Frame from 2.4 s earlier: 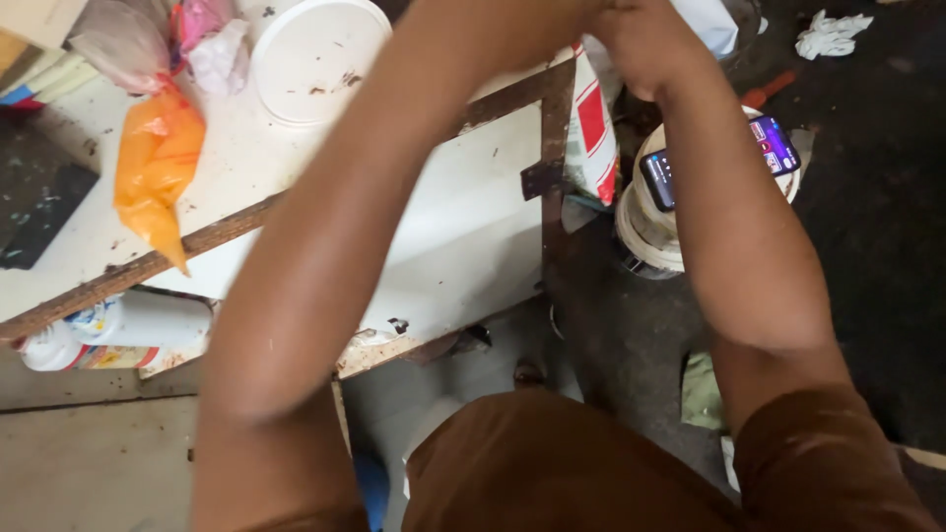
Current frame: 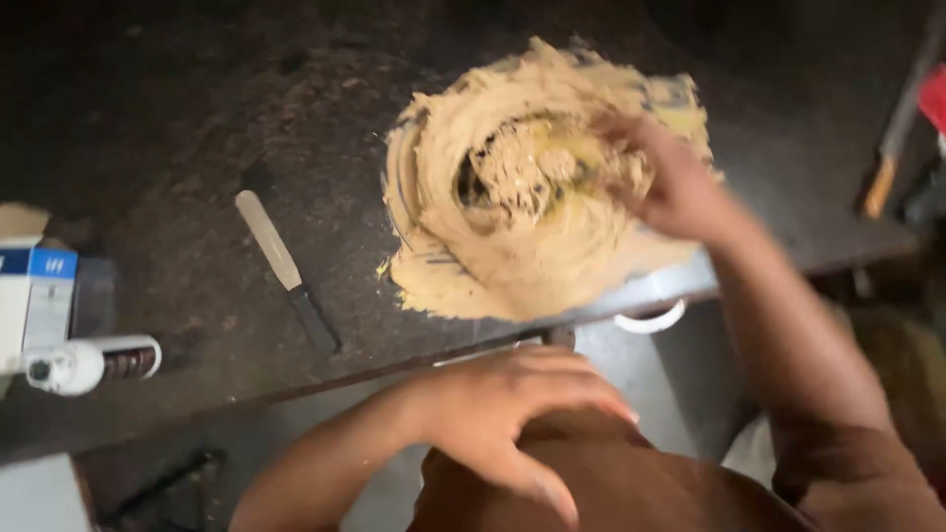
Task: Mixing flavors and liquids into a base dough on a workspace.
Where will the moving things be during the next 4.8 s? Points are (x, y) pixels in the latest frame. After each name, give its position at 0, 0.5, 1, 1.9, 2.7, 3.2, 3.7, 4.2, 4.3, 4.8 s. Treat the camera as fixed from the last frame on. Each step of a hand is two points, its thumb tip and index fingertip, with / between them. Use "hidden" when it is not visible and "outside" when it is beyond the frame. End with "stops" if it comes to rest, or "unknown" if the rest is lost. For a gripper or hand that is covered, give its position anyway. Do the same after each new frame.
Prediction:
piping bag of tan cream: hidden hidden hidden (622, 157) (623, 137) (619, 123) (622, 117) (637, 93) (638, 92) (646, 116)
left hand: (553, 521)/(613, 430) (557, 394)/(529, 363) (595, 267)/(529, 224) (626, 187)/(637, 144) (606, 174)/(607, 166) (596, 158)/(594, 142) (600, 151)/(592, 144) (603, 143)/(598, 140) (601, 152)/(596, 151) (595, 160)/(593, 155)

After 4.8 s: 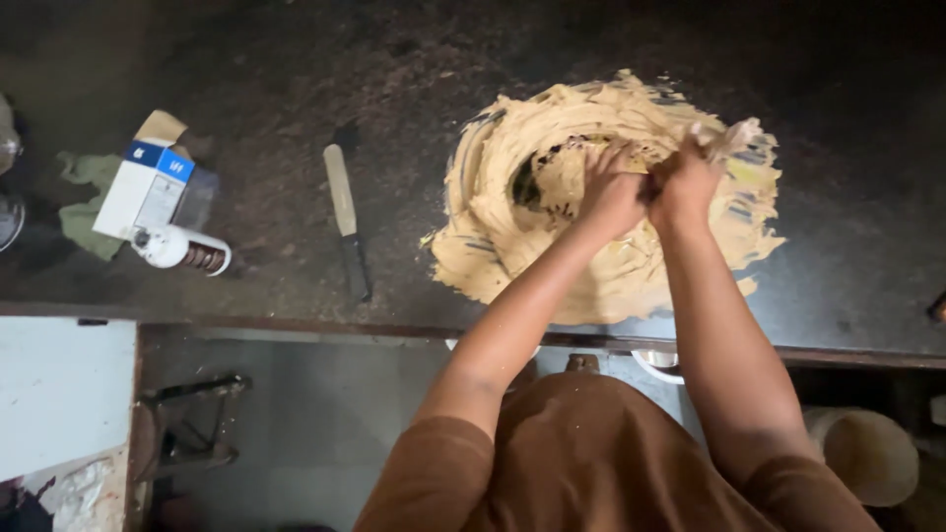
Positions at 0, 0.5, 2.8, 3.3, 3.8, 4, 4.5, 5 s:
piping bag of pink icing: hidden hidden hidden hidden (749, 213) (745, 167) (712, 143) (667, 141)
right hand: (682, 128)/(682, 146) (685, 121)/(677, 154) (742, 311)/(751, 288) (790, 254)/(817, 210) (821, 132)/(796, 185) (772, 107)/(768, 125) (695, 119)/(701, 137) (661, 117)/(665, 123)

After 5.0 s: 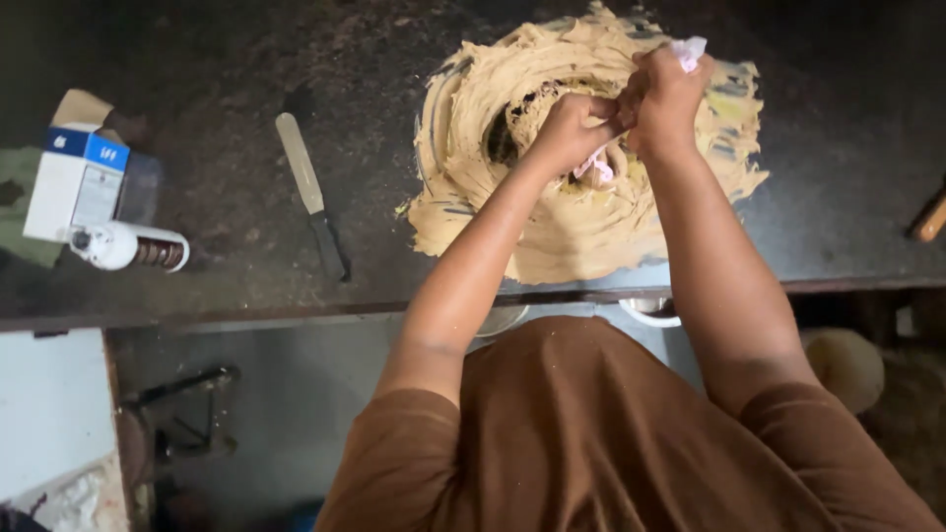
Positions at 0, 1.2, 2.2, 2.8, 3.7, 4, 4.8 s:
piping bag of pink icing: (659, 81) (638, 83) (656, 49) (626, 99) (740, 194) (764, 225) (771, 215)
left hand: (629, 120)/(624, 116) (627, 114)/(623, 106) (653, 75)/(640, 64) (603, 135)/(602, 127) (738, 260)/(717, 184) (748, 289)/(732, 205) (753, 282)/(739, 214)
right hand: (653, 54)/(658, 61) (647, 18)/(660, 71) (675, 17)/(680, 49) (619, 74)/(625, 103) (813, 158)/(779, 183) (854, 209)/(790, 234) (824, 194)/(790, 206)

